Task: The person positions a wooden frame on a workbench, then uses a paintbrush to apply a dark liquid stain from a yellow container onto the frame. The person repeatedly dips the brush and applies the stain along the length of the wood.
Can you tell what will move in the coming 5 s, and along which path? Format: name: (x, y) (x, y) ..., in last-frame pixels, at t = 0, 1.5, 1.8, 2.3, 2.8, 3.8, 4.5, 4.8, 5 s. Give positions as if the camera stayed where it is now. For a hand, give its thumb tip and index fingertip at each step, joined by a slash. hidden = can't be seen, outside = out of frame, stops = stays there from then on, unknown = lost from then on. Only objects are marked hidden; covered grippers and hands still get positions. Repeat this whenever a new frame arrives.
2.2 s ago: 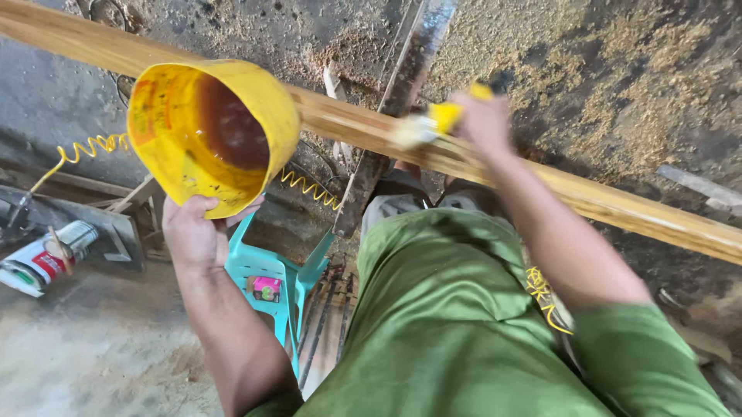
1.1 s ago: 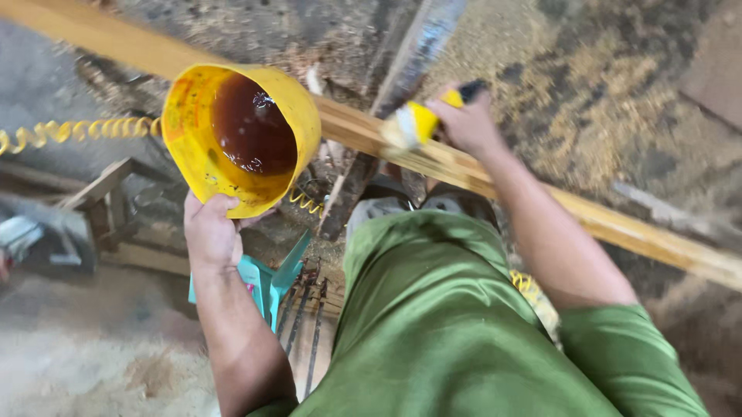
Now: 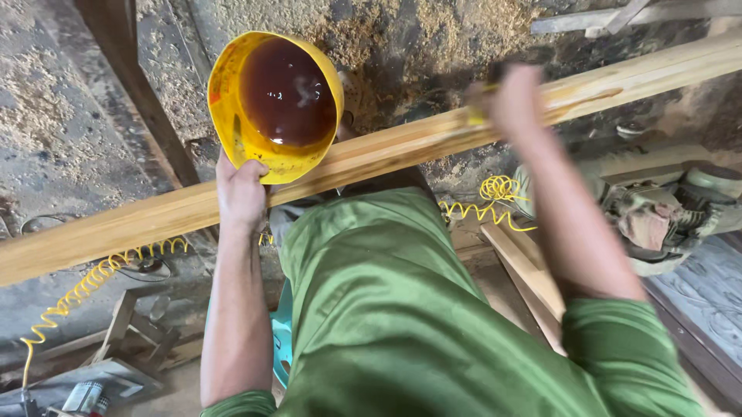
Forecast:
yellow plastic container: (276, 108) (330, 104) (347, 106) (356, 86) (356, 95) (383, 87) (371, 85) (326, 80) (307, 85)
yellow-handled paintbrush: (487, 102) (459, 116) (398, 105) (482, 109) (578, 75) (541, 71) (479, 68) (458, 81) (417, 95)
left hand: (260, 168)/(255, 131) (299, 147)/(264, 98) (310, 137)/(277, 86) (314, 119)/(293, 66) (318, 129)/(293, 78) (357, 135)/(325, 96) (336, 124)/(305, 84) (294, 129)/(261, 88) (277, 136)/(242, 92)
right hand: (479, 82)/(484, 89) (453, 110)/(459, 101) (383, 104)/(397, 93) (492, 101)/(493, 103) (569, 63)/(575, 70) (538, 75)/(544, 67) (483, 59)/(486, 56) (463, 66)/(470, 64) (414, 85)/(426, 79)

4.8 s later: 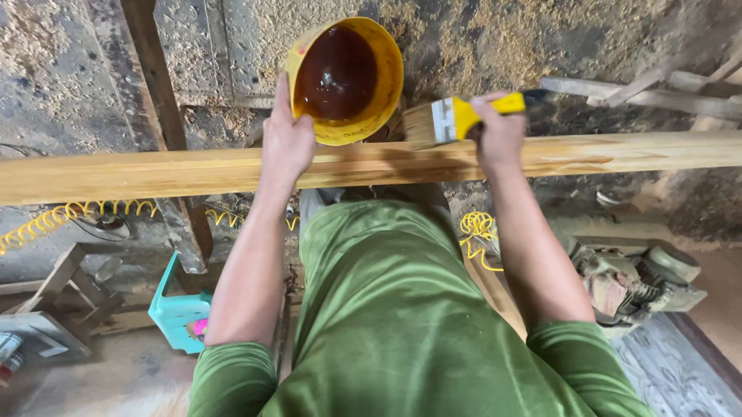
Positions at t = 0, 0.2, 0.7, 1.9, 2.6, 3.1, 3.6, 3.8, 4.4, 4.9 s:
yellow plastic container: (344, 81) (324, 81) (311, 85) (483, 114) (437, 124) (356, 158) (340, 165) (350, 161) (359, 169) (365, 144)
yellow-handled paintbrush: (470, 115) (427, 118) (523, 119) outside outside (428, 88) (650, 114) (614, 98) (586, 115) (568, 169)
left hand: (301, 119)/(279, 71) (282, 122)/(258, 70) (266, 119)/(248, 66) (459, 155)/(459, 123) (422, 175)/(420, 145) (349, 215)/(337, 181) (328, 221)/(316, 187) (335, 215)/(327, 183) (340, 220)/(335, 184) (341, 197)/(344, 164)
right hand: (477, 102)/(484, 102) (426, 108)/(439, 105) (519, 113)/(526, 119) outside outside (426, 80)/(427, 87) (638, 110)/(642, 108) (615, 90)/(621, 89) (576, 105)/(584, 110) (569, 161)/(572, 162)

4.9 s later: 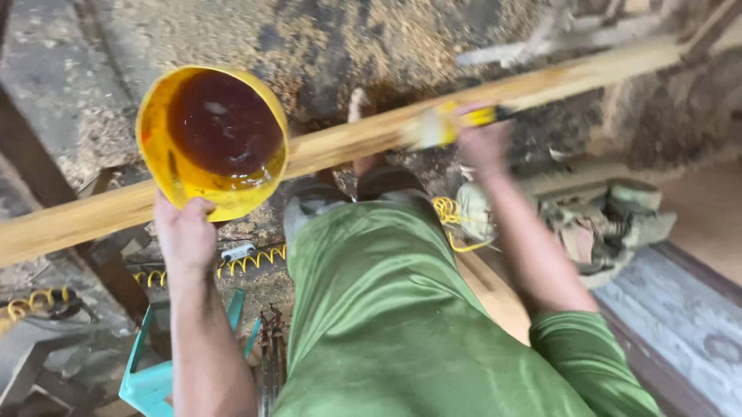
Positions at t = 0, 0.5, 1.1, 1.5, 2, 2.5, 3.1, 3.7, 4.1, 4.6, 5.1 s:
yellow plastic container: (213, 142) (311, 119) (423, 112) (466, 116) (460, 110) (472, 111) (399, 73) (407, 30) (389, 42) (440, 29) (501, 8)
yellow-handled paintbrush: (454, 122) (436, 144) (529, 129) (700, 71) (712, 72) (563, 65) (527, 66) (660, 26) (455, 56) (628, 25) outside
left hand: (204, 204)/(197, 169) (289, 171)/(288, 139) (413, 166)/(410, 134) (456, 165)/(448, 132) (446, 157)/(444, 139) (461, 164)/(455, 131) (383, 127)/(371, 93) (383, 79)/(377, 30) (374, 98)/(365, 57) (430, 79)/(425, 50) (488, 55)/(482, 23)
right hand: (451, 113)/(456, 113) (434, 152)/(441, 148) (540, 124)/(538, 124) (709, 61)/(690, 73) (721, 64)/(708, 71) (559, 57)/(553, 68) (529, 43)/(522, 53) (633, 29)/(639, 30) (453, 52)/(457, 59) (620, 18)/(626, 12) outside

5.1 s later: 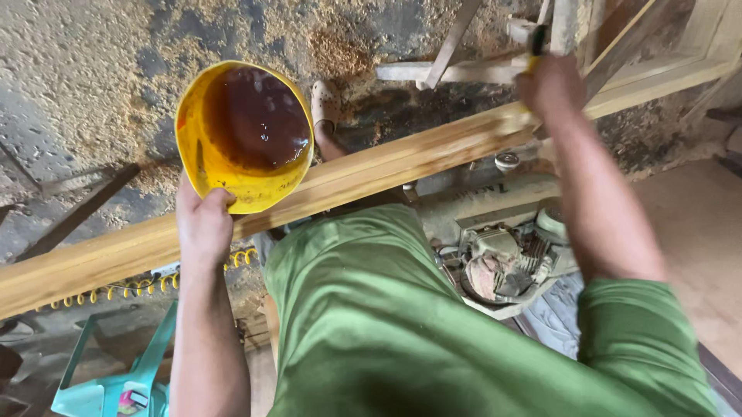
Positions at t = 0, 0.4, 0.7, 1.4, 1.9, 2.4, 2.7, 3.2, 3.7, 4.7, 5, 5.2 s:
yellow plastic container: (245, 137) (255, 138) (263, 144) (275, 157) (236, 247) outside outside (174, 401) (205, 329) (231, 303) stops
yellow-handled paintbrush: (533, 74) (379, 100) (469, 87) (468, 118) (377, 126) (168, 386) outside outside (134, 377) (217, 318) stops
left hand: (225, 196)/(218, 157) (239, 195)/(231, 161) (248, 200)/(237, 159) (255, 221)/(245, 181) (236, 270)/(213, 240) (194, 400)/(153, 390) (195, 405)/(170, 401) (213, 381)/(196, 380) (230, 297)/(235, 287) (241, 280)/(244, 283) (238, 272)/(240, 266) (238, 277)/(245, 269)
right hand: (524, 77)/(531, 68) (368, 102)/(385, 102) (448, 65)/(458, 67) (457, 93)/(466, 94) (384, 74)/(391, 73) (152, 295)/(154, 286) (93, 392)/(95, 382) outside (137, 339)/(126, 335) (216, 291)/(210, 299) (220, 293)/(210, 301) (221, 294)/(208, 301)

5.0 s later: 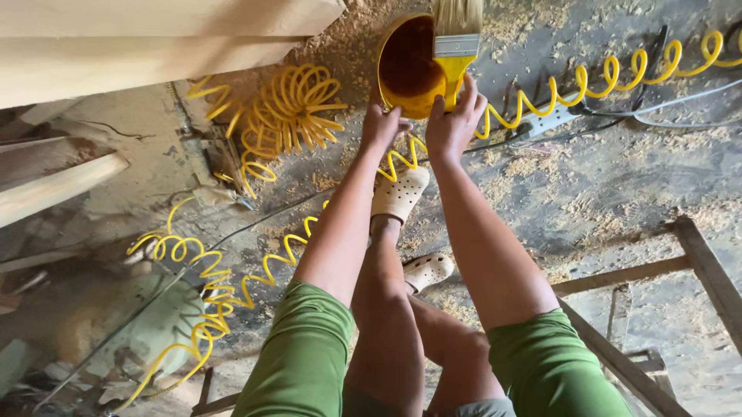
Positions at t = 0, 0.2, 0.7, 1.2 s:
yellow plastic container: (417, 65) (415, 67) (431, 78) (431, 78)
yellow-handled paintbrush: (454, 58) (453, 59) (470, 76) (470, 76)
left hand: (399, 107)/(397, 111) (399, 108)/(387, 103) (460, 232)/(441, 190) (699, 365)/(667, 299)
right hand: (440, 99)/(468, 74) (437, 101)/(473, 80) (501, 255)/(534, 240) outside

